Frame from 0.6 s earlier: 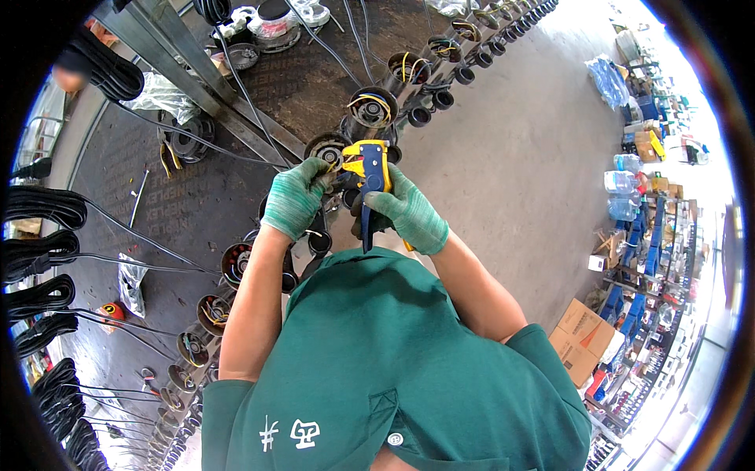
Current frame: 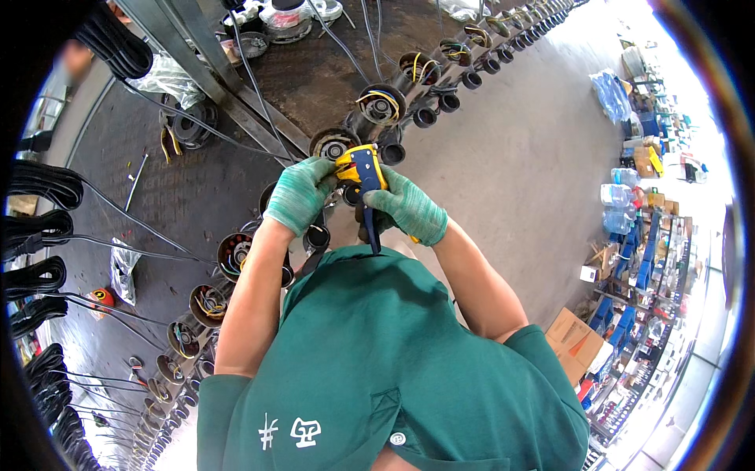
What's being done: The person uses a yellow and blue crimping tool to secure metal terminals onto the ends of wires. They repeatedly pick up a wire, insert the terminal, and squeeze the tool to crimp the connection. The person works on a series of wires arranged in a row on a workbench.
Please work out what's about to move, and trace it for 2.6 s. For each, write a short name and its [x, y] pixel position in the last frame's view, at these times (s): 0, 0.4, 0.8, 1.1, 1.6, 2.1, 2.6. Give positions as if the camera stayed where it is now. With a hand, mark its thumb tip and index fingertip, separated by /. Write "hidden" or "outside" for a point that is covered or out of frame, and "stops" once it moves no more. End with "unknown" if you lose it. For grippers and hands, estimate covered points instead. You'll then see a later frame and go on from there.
yellow and blue crimping tool: [368, 179] [369, 175] [405, 179] [439, 179] [457, 131] [444, 121] [455, 121]
bunch of yellow motor lead wires: [337, 168] [335, 171] [344, 167] [352, 148] [321, 158] stops
bunch of yellow motor lead wires: [382, 97] [382, 97] [382, 97] [382, 97] [372, 97] [394, 106] [413, 118]
left hand: [332, 181]/[334, 165] [333, 181]/[335, 166] [334, 179]/[335, 167] [349, 134]/[344, 117] [387, 103]/[365, 105] [395, 120]/[391, 110] [398, 129]/[404, 115]
right hand: [365, 199]/[355, 175] [367, 189]/[359, 171] [399, 190]/[387, 165] [432, 185]/[428, 166] [456, 140]/[442, 126] [448, 133]/[429, 115] [467, 127]/[438, 121]

